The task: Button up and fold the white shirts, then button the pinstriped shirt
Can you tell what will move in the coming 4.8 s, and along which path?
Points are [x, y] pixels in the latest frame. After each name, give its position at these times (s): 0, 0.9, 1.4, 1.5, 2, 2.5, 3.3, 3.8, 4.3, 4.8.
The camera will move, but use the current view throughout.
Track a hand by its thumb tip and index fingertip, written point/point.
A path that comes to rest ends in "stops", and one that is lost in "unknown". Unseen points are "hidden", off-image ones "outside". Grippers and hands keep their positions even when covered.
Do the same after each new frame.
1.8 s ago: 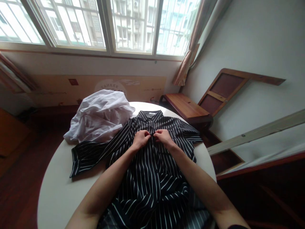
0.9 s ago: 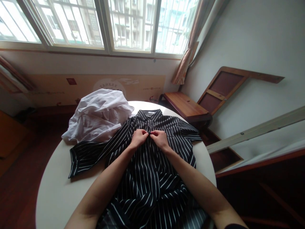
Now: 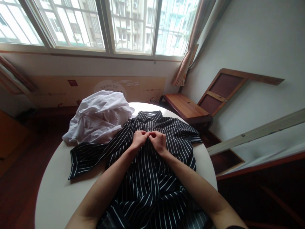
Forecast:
black pinstriped shirt: [150, 167] [150, 168] [151, 167] [151, 164] [150, 161] [151, 162] [154, 171] [151, 162] stops
left hand: [150, 133]/[150, 136] [149, 132]/[150, 133] [149, 142]/[148, 134] [150, 142]/[147, 132] [148, 136]/[146, 133] [117, 218]/[116, 204] [144, 173]/[146, 162] [147, 149]/[145, 135] [150, 143]/[150, 139] [149, 138]/[147, 139]
right hand: [150, 135]/[149, 135] [151, 133]/[150, 134] [152, 133]/[151, 129] [152, 131]/[152, 127] [152, 153]/[151, 144] [193, 192]/[181, 171] [183, 203]/[173, 183] [154, 135]/[155, 127] [152, 139]/[152, 138] [151, 137]/[154, 137]

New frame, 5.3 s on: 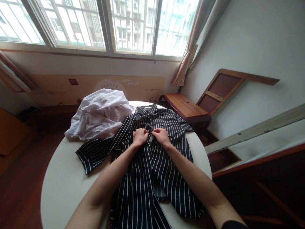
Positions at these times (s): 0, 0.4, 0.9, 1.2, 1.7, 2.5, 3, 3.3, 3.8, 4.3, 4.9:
left hand: [148, 133]/[148, 134] [147, 132]/[147, 133] [147, 131]/[147, 133] [147, 131]/[147, 132] [147, 129]/[147, 132] [143, 130]/[145, 127] [151, 136]/[150, 127] [150, 135]/[149, 126] [149, 201]/[148, 184] [127, 209]/[135, 208] [148, 138]/[144, 128]
right hand: [152, 132]/[152, 132] [151, 130]/[151, 130] [150, 131]/[149, 131] [151, 131]/[150, 131] [149, 131]/[148, 132] [152, 141]/[152, 137] [171, 180]/[164, 179] [189, 199]/[183, 204] [162, 187]/[161, 186] [180, 201]/[174, 198] [154, 132]/[155, 125]

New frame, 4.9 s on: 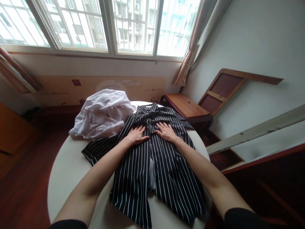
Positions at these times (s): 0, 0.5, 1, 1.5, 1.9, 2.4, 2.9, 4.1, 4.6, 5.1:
black pinstriped shirt: [150, 151] [151, 146] stops
left hand: [149, 137]/[146, 127] [148, 134]/[150, 133] [150, 138]/[149, 135] [149, 135]/[148, 134] [146, 137]/[147, 133] [145, 136]/[147, 129] [148, 134]/[150, 128] [148, 133]/[148, 133] [151, 133]/[151, 135] [152, 134]/[151, 136]
right hand: [156, 131]/[157, 124] [152, 134]/[153, 131] [153, 138]/[154, 137] [153, 135]/[155, 133] [156, 134]/[155, 136] [152, 133]/[152, 133] [152, 133]/[153, 133] [154, 132]/[154, 131] [154, 134]/[153, 132] [153, 135]/[153, 133]

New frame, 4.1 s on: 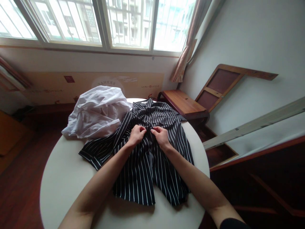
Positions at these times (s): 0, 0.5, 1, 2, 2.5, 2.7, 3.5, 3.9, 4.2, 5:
left hand: [145, 131]/[145, 131] [148, 131]/[148, 133] [149, 132]/[149, 133] [149, 131]/[150, 132] [148, 131]/[149, 132] [149, 131]/[149, 132] [146, 128]/[146, 128] [150, 184]/[147, 169] [141, 173]/[139, 175] [150, 154]/[149, 140]
right hand: [151, 130]/[151, 129] [151, 132]/[150, 130] [150, 133]/[150, 131] [151, 132]/[152, 129] [151, 130]/[151, 127] [151, 131]/[151, 129] [153, 129]/[155, 128] [156, 186]/[156, 174] [163, 170]/[163, 172] [157, 148]/[156, 138]

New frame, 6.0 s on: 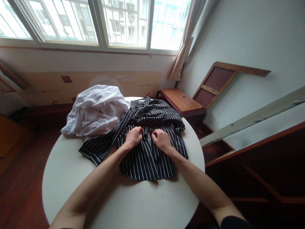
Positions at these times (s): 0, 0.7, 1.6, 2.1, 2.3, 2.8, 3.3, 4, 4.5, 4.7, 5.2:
left hand: [141, 133]/[143, 133] [145, 132]/[145, 130] [147, 131]/[145, 130] [150, 134]/[147, 131] [151, 134]/[150, 131] [151, 132]/[148, 131] [149, 132]/[147, 131] [149, 132]/[148, 132] [149, 132]/[147, 131] [149, 132]/[147, 131] [149, 132]/[143, 131]
right hand: [153, 135]/[153, 136] [157, 132]/[154, 131] [150, 135]/[151, 134] [153, 133]/[155, 129] [152, 133]/[154, 129] [153, 133]/[153, 129] [153, 131]/[152, 130] [151, 134]/[152, 130] [151, 134]/[151, 130] [151, 132]/[153, 130] [152, 132]/[150, 134]

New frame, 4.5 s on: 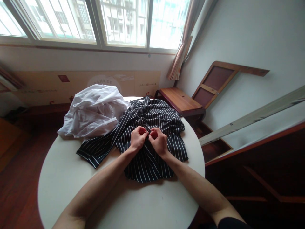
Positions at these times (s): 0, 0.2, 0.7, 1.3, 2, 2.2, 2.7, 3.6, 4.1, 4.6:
black pinstriped shirt: [146, 134] [146, 134] [146, 134] [147, 135] [146, 133] [147, 133] [149, 142] [149, 139] [150, 142] [150, 148]
left hand: [149, 133]/[147, 132] [149, 133]/[147, 131] [149, 132]/[143, 131] [145, 132]/[143, 130] [112, 127]/[112, 126] [115, 131]/[115, 132] [122, 190]/[128, 171] [135, 192]/[142, 179] [132, 158]/[133, 165] [148, 152]/[144, 138]
right hand: [151, 135]/[150, 131] [151, 133]/[153, 131] [151, 133]/[150, 135] [156, 134]/[156, 132] [176, 141]/[178, 138] [181, 138]/[182, 137] [183, 177]/[177, 162] [176, 174]/[165, 174] [174, 164]/[170, 163] [162, 142]/[163, 133]

